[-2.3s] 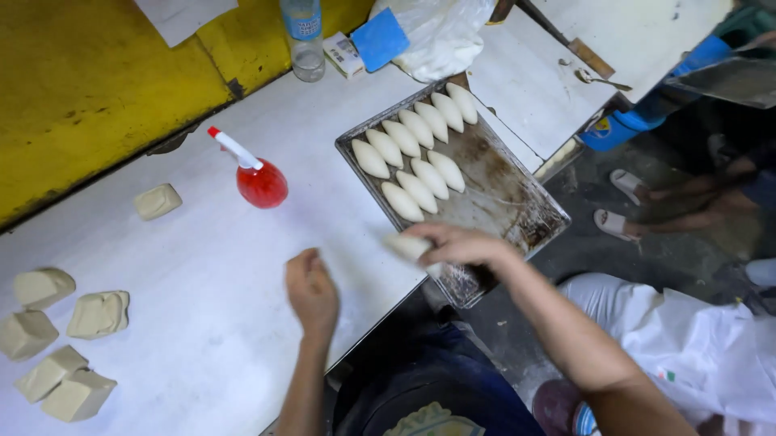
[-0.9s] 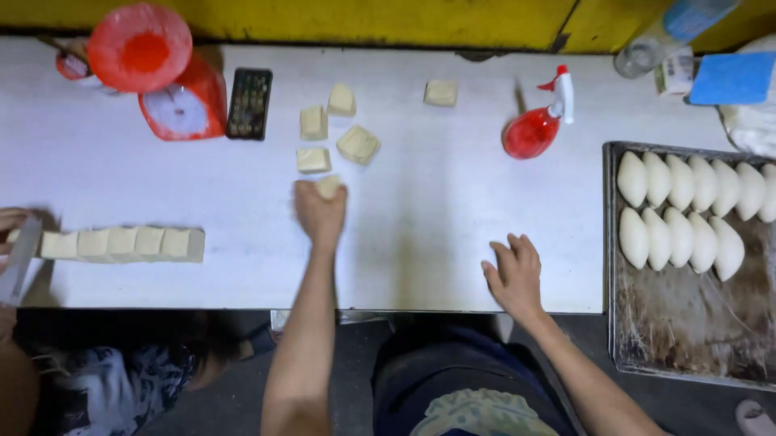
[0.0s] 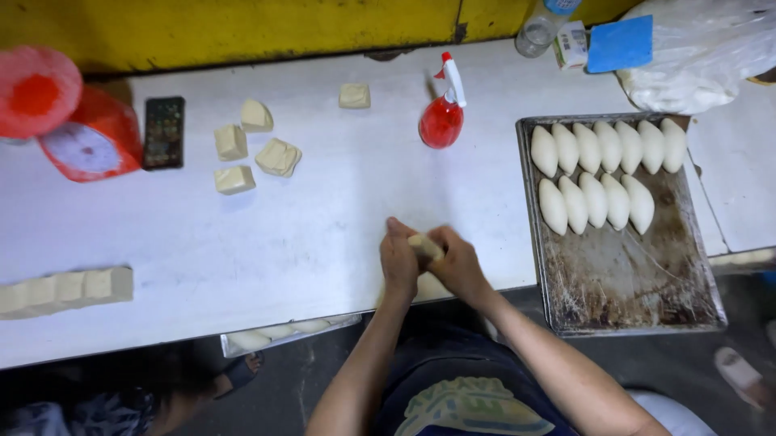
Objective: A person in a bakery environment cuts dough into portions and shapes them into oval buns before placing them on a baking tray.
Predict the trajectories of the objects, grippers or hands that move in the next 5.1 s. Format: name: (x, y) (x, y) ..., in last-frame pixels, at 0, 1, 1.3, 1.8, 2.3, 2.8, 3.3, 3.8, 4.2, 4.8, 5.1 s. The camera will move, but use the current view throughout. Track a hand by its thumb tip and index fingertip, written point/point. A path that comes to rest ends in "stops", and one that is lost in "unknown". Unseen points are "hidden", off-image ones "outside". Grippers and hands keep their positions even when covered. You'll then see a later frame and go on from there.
dough portion: (424, 248) (417, 222) (410, 222) (409, 211) (414, 221) (404, 211) (407, 225) (406, 223) (408, 219) (406, 205) (418, 223)
left hand: (388, 218)/(417, 238) (413, 252)/(402, 229) (414, 259)/(394, 223) (413, 233)/(415, 217) (415, 207)/(411, 190) (406, 228)/(400, 199) (404, 234)/(401, 221) (407, 232)/(406, 211) (410, 241)/(405, 219) (409, 231)/(402, 189) (422, 236)/(411, 218)
right hand: (420, 259)/(428, 237) (442, 249)/(440, 226) (439, 222)/(437, 212) (420, 256)/(415, 232) (421, 214)/(422, 200) (402, 185)/(414, 197) (402, 193)/(408, 217) (396, 181)/(400, 203) (406, 186)/(412, 204) (412, 182)/(420, 199) (407, 185)/(412, 216)

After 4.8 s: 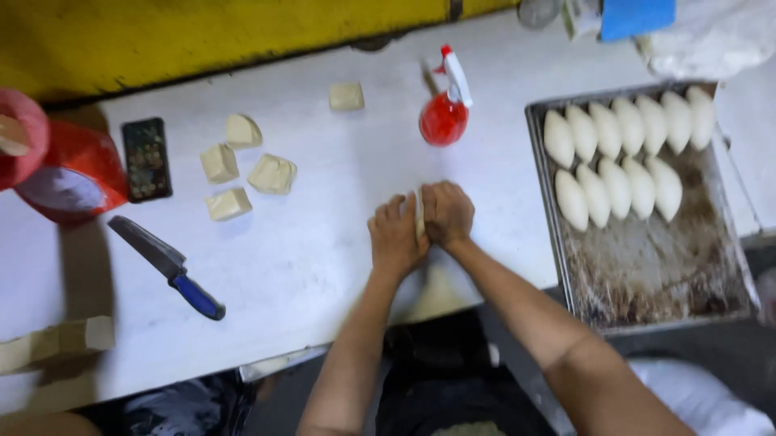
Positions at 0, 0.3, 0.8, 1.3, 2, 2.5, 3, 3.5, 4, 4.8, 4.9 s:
dough portion: (420, 218) (430, 234) (429, 237) (432, 235) (437, 238) (464, 248) (448, 218) (438, 241) (573, 257) (677, 166) (674, 178)
left hand: (422, 238)/(412, 196) (437, 247)/(424, 225) (432, 240)/(423, 206) (431, 239)/(425, 203) (437, 250)/(434, 218) (465, 247)/(446, 216) (451, 197)/(451, 198) (402, 197)/(409, 184) (441, 254)/(441, 240) (474, 238)/(471, 226) (443, 233)/(437, 218)
right hand: (422, 186)/(431, 202) (418, 195)/(425, 223) (416, 201)/(431, 215) (427, 201)/(439, 211) (433, 211)/(439, 221) (485, 222)/(463, 197) (464, 201)/(449, 185) (449, 241)/(443, 210) (572, 273)/(565, 235) (680, 165)/(697, 153) (675, 177)/(692, 171)

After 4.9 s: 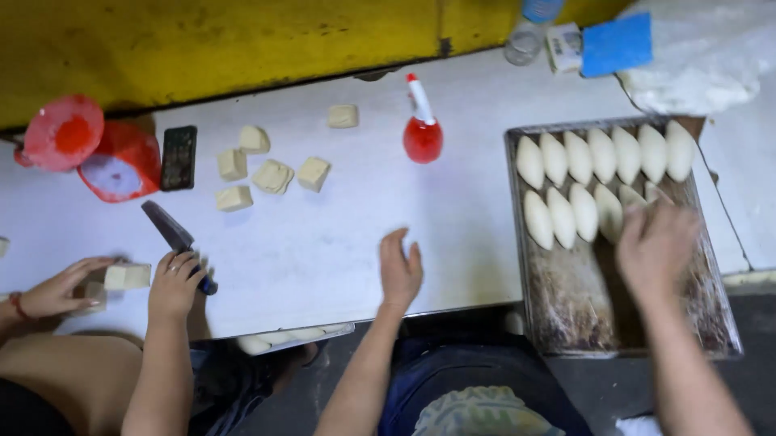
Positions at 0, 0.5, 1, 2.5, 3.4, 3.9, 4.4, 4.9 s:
dough portion: (314, 173) (352, 197) (390, 259) (384, 235) (392, 239) (379, 234) stops
left hand: (412, 246)/(407, 231) (365, 201)/(349, 194) (366, 233)/(399, 243) (389, 265)/(372, 231) (380, 222)/(386, 221) (379, 245)/(378, 228) (389, 246)/(387, 229) (389, 242)/(392, 225)
right hand: (636, 206)/(654, 201) (384, 247)/(400, 225) (396, 272)/(402, 240) (405, 235)/(404, 228) (393, 230)/(394, 218) (367, 210)/(382, 214) (384, 204)/(393, 221) (378, 195)/(392, 225)

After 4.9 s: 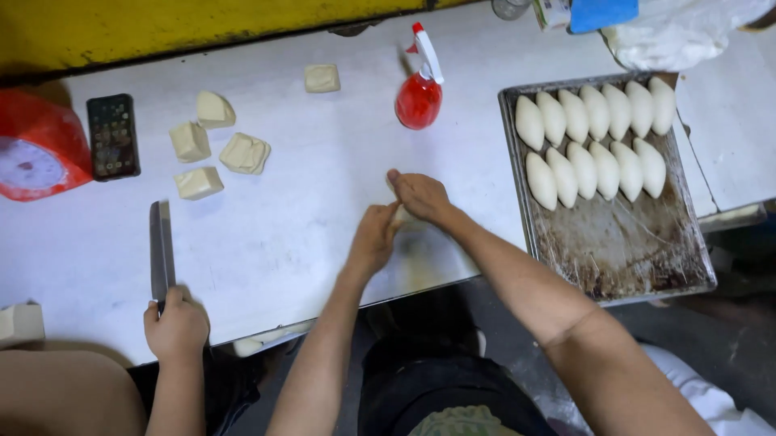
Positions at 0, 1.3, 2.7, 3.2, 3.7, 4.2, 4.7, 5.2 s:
dough portion: (401, 214) (420, 203) (420, 202) (406, 217) (410, 216) (412, 209) (413, 217) (429, 231)
red spray bottle: (418, 96) (419, 100) (748, 163) (748, 163) (748, 163) hidden hidden hidden
left hand: (400, 221)/(400, 203) (418, 216)/(406, 191) (418, 210)/(400, 190) (413, 225)/(401, 194) (417, 217)/(402, 187) (415, 212)/(403, 181) (416, 222)/(407, 192) (433, 246)/(416, 219)
right hand: (390, 171)/(402, 202) (400, 119)/(452, 84) (456, 180)/(443, 180) (395, 181)/(402, 197) (396, 179)/(408, 191) (400, 175)/(414, 187) (402, 190)/(413, 197) (430, 217)/(418, 208)

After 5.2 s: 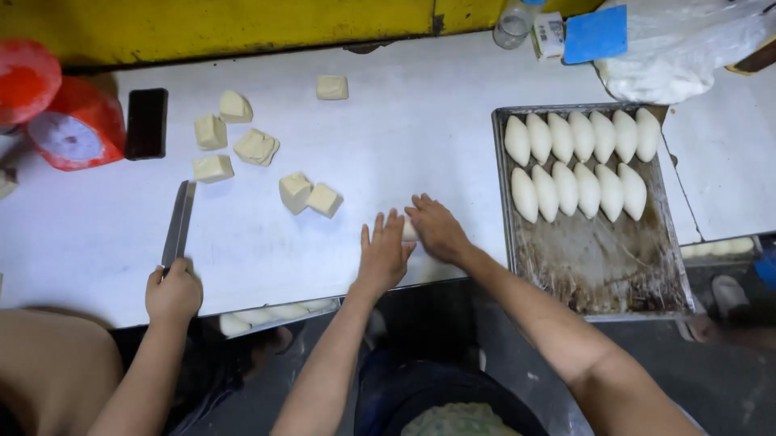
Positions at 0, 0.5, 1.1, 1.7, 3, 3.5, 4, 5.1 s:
dough portion: (411, 229) (415, 205) (391, 222) (678, 177) (640, 191) stops
dough portion: (324, 200) (324, 200) (324, 200) (324, 200) (311, 219) (378, 225) (425, 204) (391, 222)
left hand: (414, 244)/(401, 219) (420, 193)/(416, 190) (370, 193)/(372, 181) (410, 224)/(405, 211) (287, 237)/(279, 226) (345, 204)/(376, 214) (402, 182)/(425, 204) (397, 248)/(390, 219)
right hand: (413, 216)/(404, 209) (413, 191)/(402, 175) (385, 229)/(391, 207) (658, 191)/(676, 179) (307, 229)/(319, 209) (378, 247)/(383, 209) (445, 186)/(429, 202) (405, 236)/(399, 235)

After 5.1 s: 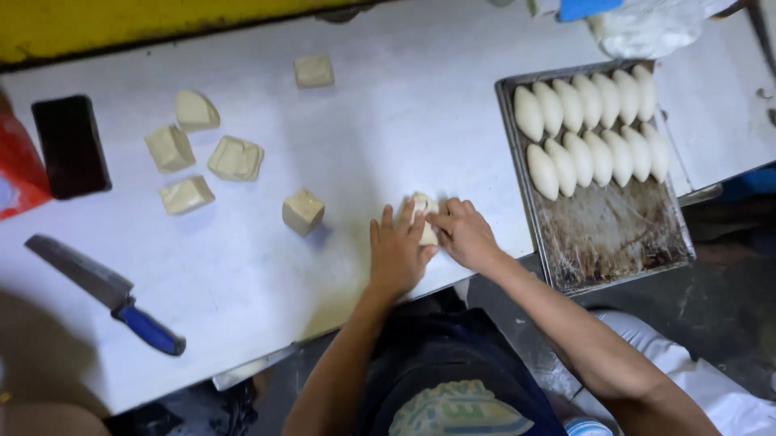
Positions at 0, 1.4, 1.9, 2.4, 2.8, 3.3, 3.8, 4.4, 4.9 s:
dough portion: (424, 219) (436, 256) (415, 205) (410, 205) (408, 212) (400, 213) (397, 204) (401, 210) (405, 212)
left hand: (436, 247)/(421, 215) (434, 251)/(426, 243) (410, 182)/(414, 180) (410, 201)/(396, 188) (393, 213)/(389, 197) (393, 222)/(390, 196) (399, 214)/(394, 194) (401, 218)/(397, 199) (410, 219)/(399, 207)
right hand: (438, 231)/(431, 230) (424, 252)/(423, 236) (414, 195)/(413, 182) (409, 202)/(404, 196) (382, 166)/(399, 176) (392, 178)/(403, 189) (401, 168)/(406, 186) (401, 177)/(406, 191) (400, 168)/(402, 195)

